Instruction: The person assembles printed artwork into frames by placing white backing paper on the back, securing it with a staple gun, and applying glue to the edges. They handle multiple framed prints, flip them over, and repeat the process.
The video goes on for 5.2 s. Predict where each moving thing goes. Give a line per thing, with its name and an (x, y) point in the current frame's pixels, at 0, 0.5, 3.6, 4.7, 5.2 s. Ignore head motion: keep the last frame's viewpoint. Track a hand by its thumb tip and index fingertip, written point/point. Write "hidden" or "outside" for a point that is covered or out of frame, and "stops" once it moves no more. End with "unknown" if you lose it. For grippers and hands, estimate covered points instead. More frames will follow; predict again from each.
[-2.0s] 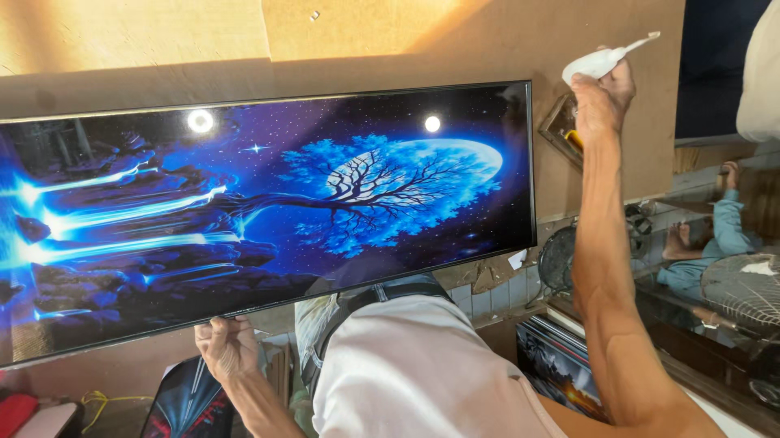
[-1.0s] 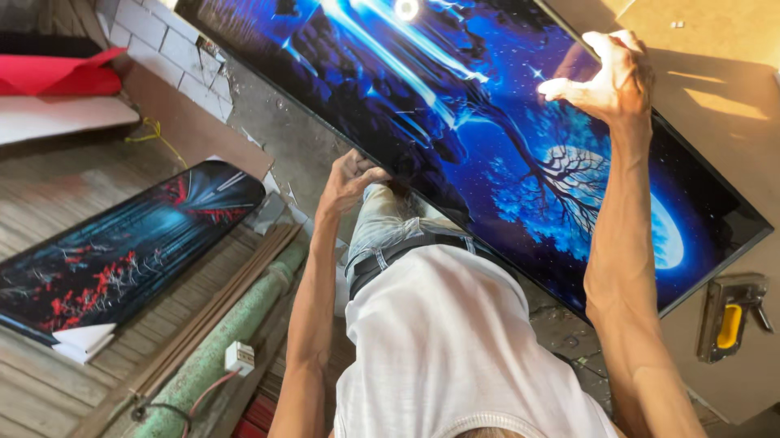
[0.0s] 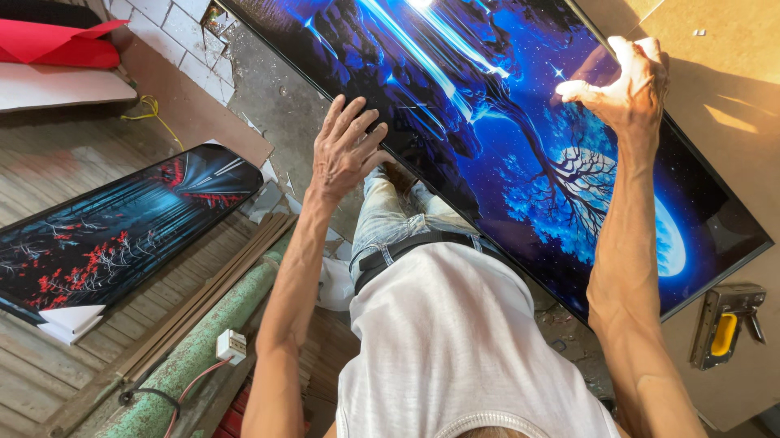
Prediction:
long black-framed blue tree print: (481, 103) (485, 102) (696, 163) (610, 152) (626, 120)
left hand: (391, 157)/(383, 127) (378, 141)/(387, 110) (673, 39)/outside (599, 85)/outside (647, 103)/outside
right hand: (567, 97)/(617, 48) (563, 86)/(595, 68) (729, 193)/outside (651, 340)/(722, 343) (683, 272)/(700, 274)

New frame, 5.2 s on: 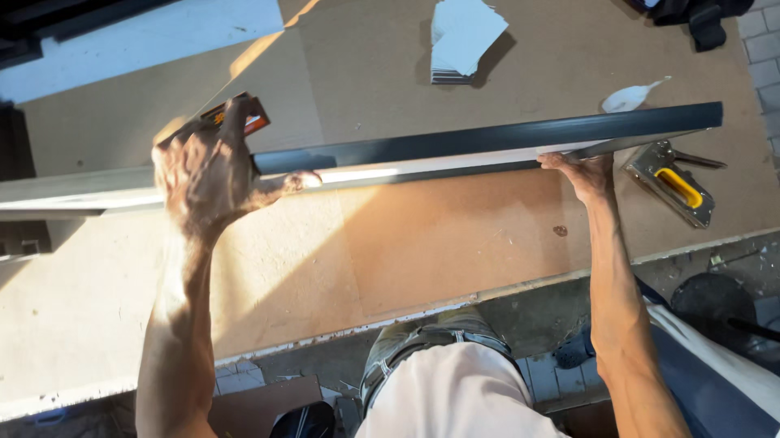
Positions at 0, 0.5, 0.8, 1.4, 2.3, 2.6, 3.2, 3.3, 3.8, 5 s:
long black-framed blue tree print: (353, 167) (344, 194) (318, 236) (309, 249) stops
white paper corner protector: hidden hidden hidden hidden (478, 38) (488, 67) (523, 133) (516, 144) (510, 150) (511, 152)
left hand: (306, 179)/(241, 113) (289, 200)/(257, 139) (297, 201)/(272, 165) (346, 188)/(328, 169) (353, 189)/(337, 165) (428, 129)/(409, 112) (499, 112)/(497, 113) (490, 124)/(486, 128) (487, 140)/(483, 141) (507, 145)/(501, 149)
right hand: (542, 154)/(554, 140) (550, 188)/(555, 188) (545, 233)/(548, 232) (523, 248)/(531, 237) (493, 39)/(503, 29) (518, 82)/(520, 76) (539, 136)/(547, 125) (533, 154)/(537, 144) (523, 165)/(528, 160) (525, 157)/(524, 160)

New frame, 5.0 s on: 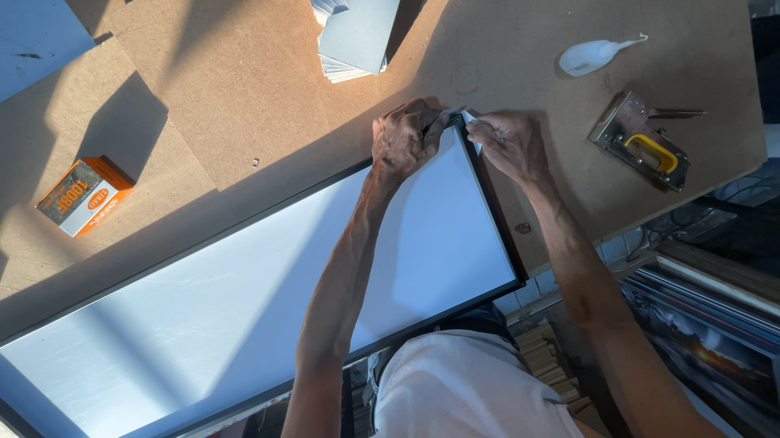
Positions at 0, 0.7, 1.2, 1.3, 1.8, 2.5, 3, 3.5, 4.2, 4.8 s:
white glue squeeze bottle: (590, 56) (590, 56) (590, 56) (590, 56) (590, 56) (546, 75) (586, 24) stops
metal staple gun with yellow grip: (641, 142) (641, 142) (641, 142) (641, 142) (641, 142) (641, 142) (641, 142) (646, 141) (568, 194) (531, 110)
white paper corner protector: (453, 123) (452, 136) (463, 139) (462, 142) (461, 138) (459, 131) (468, 135) (469, 137) (454, 133) (450, 134)
left hand: (446, 118)/(440, 122) (446, 142)/(454, 112) (469, 135)/(463, 96) (481, 148)/(457, 100) (480, 127)/(450, 100) (461, 130)/(438, 113) (464, 136)/(442, 118) (468, 134)/(445, 115) (483, 132)/(458, 111) (488, 132)/(466, 114)
right hand: (471, 127)/(471, 128) (468, 143)/(463, 126) (466, 127)/(472, 123) (468, 123)/(469, 110) (545, 88)/(562, 66) (533, 93)/(519, 52) (553, 36)/outside (627, 157)/(646, 101) (599, 188)/(578, 167) (577, 118)/(569, 88)

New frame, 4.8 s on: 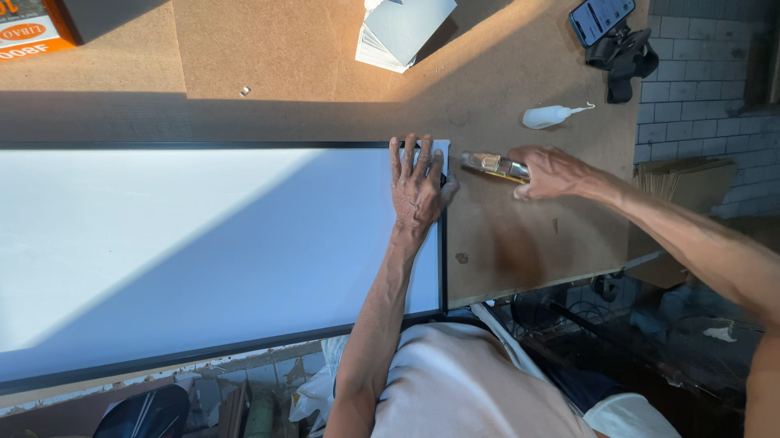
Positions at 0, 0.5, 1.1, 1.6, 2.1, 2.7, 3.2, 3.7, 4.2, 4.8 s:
metal staple gun with yellow grip: (495, 167) (486, 150) (484, 150) (483, 148) (541, 199) (547, 202) stops
white paper corner protector: hidden hidden hidden hidden hidden (392, 3) outside (458, 221) (453, 290) (426, 287)
left hand: (451, 177)/(438, 155) (454, 176)/(444, 158) (455, 177)/(446, 157) (455, 176)/(446, 156) (446, 218)/(442, 181) (424, 280)/(424, 272) (443, 280)/(443, 247) (433, 224)/(426, 220) (443, 339)/(446, 322) (405, 317)/(407, 310)
right hand: (516, 194)/(516, 170) (521, 169)/(513, 152) (513, 162)/(513, 149) (500, 157)/(501, 149) (538, 191)/(557, 167) (374, 51)/outside (401, 30)/outside (475, 245)/(489, 188) (471, 276)/(462, 270) (441, 274)/(442, 271)

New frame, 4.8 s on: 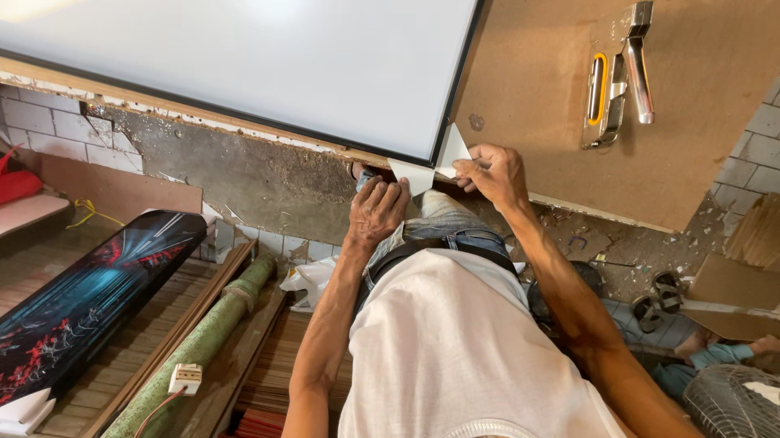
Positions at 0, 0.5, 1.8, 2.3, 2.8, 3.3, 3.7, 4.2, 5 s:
metal staple gun with yellow grip: (613, 83) (613, 83) (613, 83) (613, 83) (613, 83) (613, 83) (613, 83) (636, 84) (592, 129)
white paper corner protector: (434, 168) (430, 167) (440, 162) (428, 152) (430, 153) (432, 155) stops
left hand: (399, 187)/(403, 178) (399, 187)/(402, 177) (405, 189)/(414, 176) (417, 175)/(420, 165) (424, 159)/(425, 143) (423, 155)/(421, 151) (424, 152)/(421, 150) (430, 152)/(427, 150) (440, 154)/(435, 153)
right hand: (457, 163)/(460, 164) (455, 159)/(458, 159) (457, 172)/(449, 153) (437, 154)/(448, 141) (436, 156)/(447, 137) (440, 151)/(449, 136) (526, 135)/(544, 119) (619, 90)/(669, 71) (582, 153)/(599, 140)

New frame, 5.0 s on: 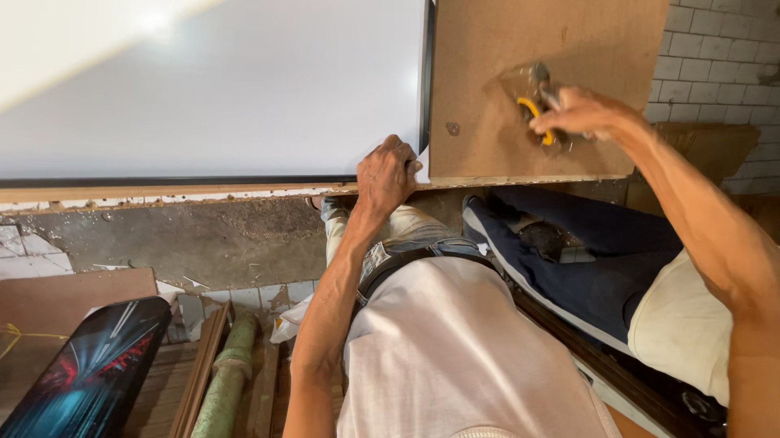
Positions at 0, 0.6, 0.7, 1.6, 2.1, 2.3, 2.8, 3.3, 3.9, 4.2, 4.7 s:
long black-framed blue tree print: (183, 79) (183, 79) (183, 79) (183, 79) (13, 57) (88, 66) (75, 58) (13, 69) outside outside (218, 53)
metal staple gun with yellow grip: (537, 109) (467, 196) (469, 196) (542, 134) (554, 118) stops
left hand: (415, 163)/(410, 163) (423, 165)/(414, 167) (425, 167)/(415, 168) (420, 163)/(413, 163) (234, 151)/(226, 155) (154, 147)/(160, 165) (194, 145)/(207, 170) (204, 173)/(221, 176) outside unknown
right hand: (531, 131)/(539, 116) (489, 225)/(478, 190) (486, 224)/(481, 196) (540, 155)/(558, 158) (402, 22)/outside outside outside outside unknown

